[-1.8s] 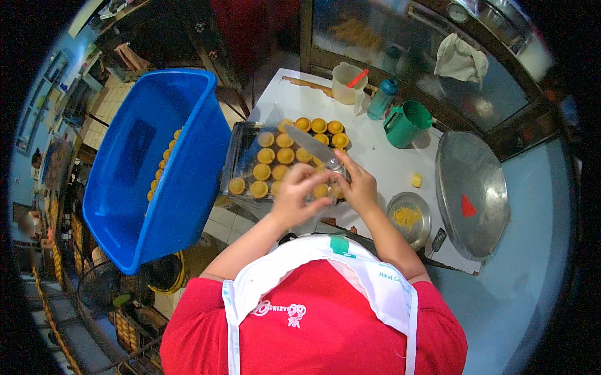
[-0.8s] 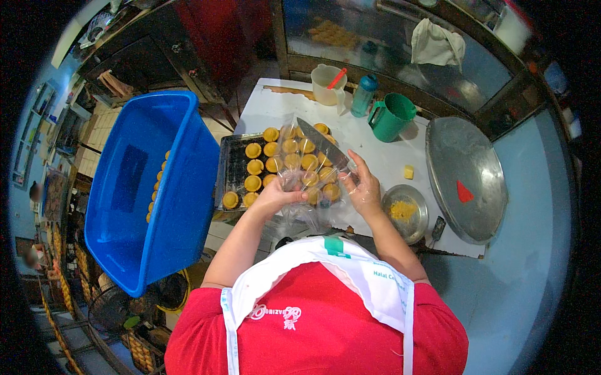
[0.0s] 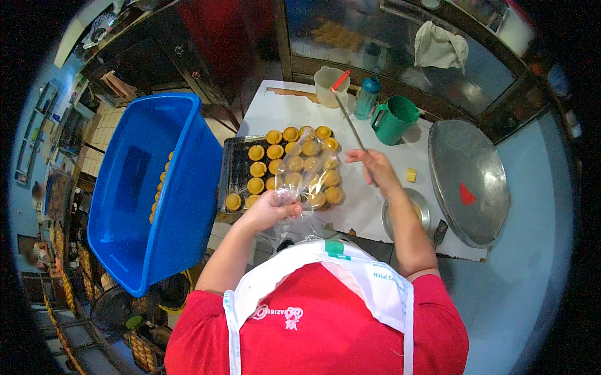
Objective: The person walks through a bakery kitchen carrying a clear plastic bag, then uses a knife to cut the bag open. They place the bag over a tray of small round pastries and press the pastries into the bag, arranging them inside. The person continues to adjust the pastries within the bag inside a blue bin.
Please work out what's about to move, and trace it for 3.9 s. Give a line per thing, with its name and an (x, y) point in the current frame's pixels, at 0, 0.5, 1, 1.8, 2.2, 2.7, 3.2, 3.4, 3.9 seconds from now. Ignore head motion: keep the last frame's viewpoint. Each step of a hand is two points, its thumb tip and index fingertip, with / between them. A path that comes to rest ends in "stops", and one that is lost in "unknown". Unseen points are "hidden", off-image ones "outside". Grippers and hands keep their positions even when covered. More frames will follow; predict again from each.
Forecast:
kitchen knife with dark handle: (354, 134) (333, 146) (332, 149) (313, 160) (311, 158) (389, 131) (375, 180) stops
clear plastic bag: (302, 178) (295, 180) (301, 182) (298, 182) (305, 181) (299, 205) (282, 195) (275, 190) (256, 185)
left hand: (301, 209)/(299, 210) (273, 181)/(257, 164) (274, 168)/(276, 173) (337, 205)/(332, 190) (310, 195)/(298, 152) (300, 221)/(301, 224) (284, 201)/(287, 192) (282, 198)/(283, 185) (264, 229)/(248, 218)
right hand: (361, 151)/(351, 156) (322, 185)/(330, 181) (336, 179)/(342, 173) (334, 183)/(341, 162) (330, 187)/(339, 162) (391, 147)/(395, 152) (364, 193)/(372, 185) (343, 208)/(336, 185) (300, 222)/(305, 216)

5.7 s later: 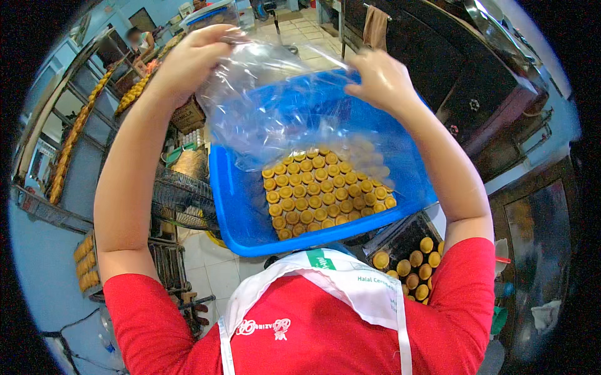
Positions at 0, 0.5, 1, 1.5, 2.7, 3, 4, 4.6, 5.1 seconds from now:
clear plastic bag: (282, 108) (295, 124) (316, 150) (314, 121) (335, 197) (329, 208) (339, 197) (333, 207) (335, 219)
left hand: (233, 53)/(247, 42) (205, 78)/(212, 79) (245, 189)/(246, 192) (215, 91)/(217, 83) (242, 268)/(256, 264) (241, 279)/(256, 265) (299, 236)/(284, 216) (281, 159)/(274, 156) (267, 191)/(263, 189)
right hand: (352, 82)/(354, 70) (407, 62)/(404, 59) (404, 161)/(405, 160) (422, 73)/(416, 67) (459, 223)/(457, 216) (445, 230)/(444, 216) (438, 154)/(439, 154) (381, 151)/(388, 142) (384, 162)/(386, 160)

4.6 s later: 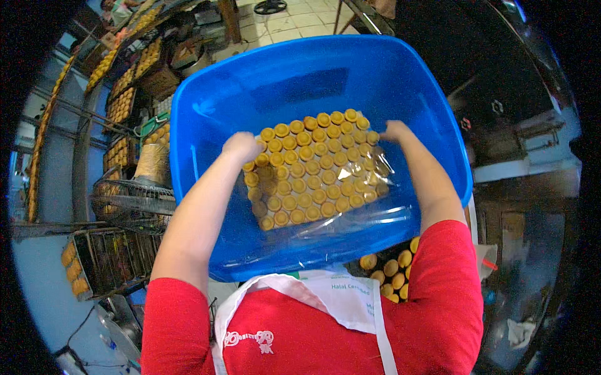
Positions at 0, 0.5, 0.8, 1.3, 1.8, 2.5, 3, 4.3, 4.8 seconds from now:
clear plastic bag: (319, 202) (320, 210) (317, 200) (315, 196) (316, 188) (319, 203) (318, 200) (319, 200) (320, 195)
left hand: (260, 149)/(252, 144) (246, 179)/(241, 175) (236, 151)/(230, 147) (231, 133)/(229, 131) (228, 128)/(223, 125) (234, 138)/(231, 139) (238, 138)/(229, 137) (275, 171)/(271, 156) (266, 159)/(269, 150)
right hand: (378, 137)/(387, 127) (380, 147)/(381, 143) (378, 128)/(379, 127) (375, 115)/(378, 115) (376, 108)/(382, 111) (367, 117)/(365, 120) (365, 118)/(372, 112) (338, 169)/(336, 146) (349, 149)/(351, 134)

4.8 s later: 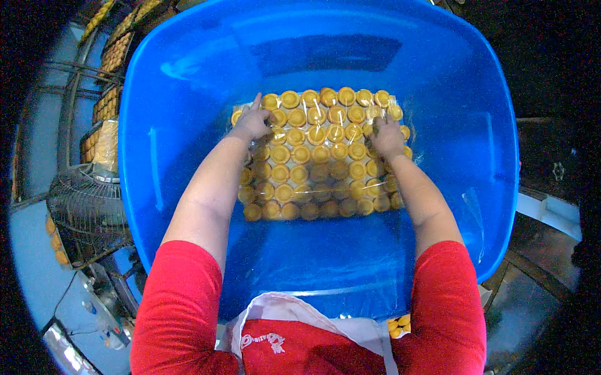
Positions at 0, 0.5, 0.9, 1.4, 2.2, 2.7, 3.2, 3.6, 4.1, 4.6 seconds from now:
clear plastic bag: (324, 187) (325, 188) (321, 192) (316, 189) (317, 183) (316, 177) (319, 173) (317, 175) (320, 167) (320, 166)
left hand: (264, 131)/(270, 120) (262, 115)/(258, 99) (261, 129)/(257, 103) (244, 113)/(246, 108) (250, 96)/(243, 90) (282, 136)/(258, 105) (295, 187)/(286, 157) (290, 196)/(289, 166) (289, 215)/(293, 185) (338, 256)/(355, 229)
right hand: (371, 138)/(378, 120) (401, 137)/(403, 122) (385, 124)/(388, 109) (392, 111)/(393, 111) (384, 99)/(384, 96) (375, 117)/(400, 89) (396, 159)/(405, 139) (387, 178)/(390, 167) (392, 194)/(396, 186) (402, 113)/(411, 106)

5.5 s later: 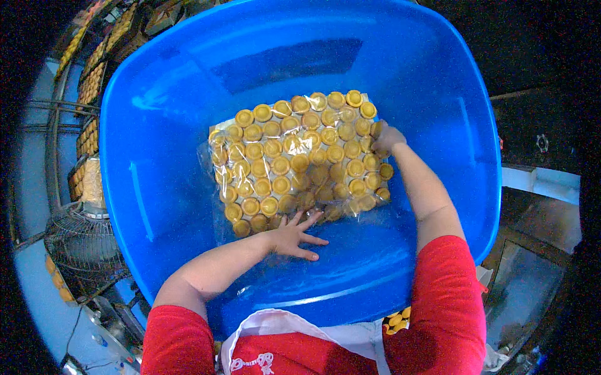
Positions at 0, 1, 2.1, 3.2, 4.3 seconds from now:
clear plastic bag: (299, 176) (299, 176) (295, 172) (297, 169) (299, 163)
left hand: (314, 262)/(324, 244) (315, 269)/(329, 239) (323, 269)/(331, 240) (240, 146)/(237, 122) (267, 190)/(259, 159)
right hand: (374, 145)/(380, 123) (381, 219)/(375, 201) (350, 112)/(360, 94) (332, 154)/(337, 132) (284, 119)/(281, 102)

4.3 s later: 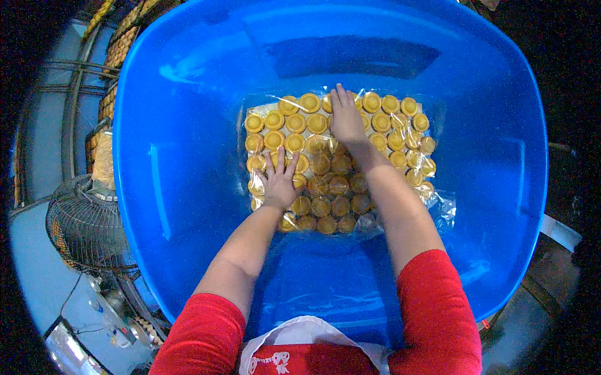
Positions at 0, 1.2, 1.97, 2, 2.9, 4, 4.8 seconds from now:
left hand: (300, 186)/(298, 152) (298, 173)/(300, 138) (331, 268)/(337, 265) (333, 267)/(338, 262) (345, 276)/(344, 274) (357, 301)/(356, 273) (363, 297)/(359, 265)
right hand: (331, 113)/(330, 94) (390, 141)/(397, 119) (419, 206)/(418, 194) (422, 216)/(422, 206) (428, 173)/(433, 165) (408, 141)/(423, 124) (416, 202)/(423, 191)

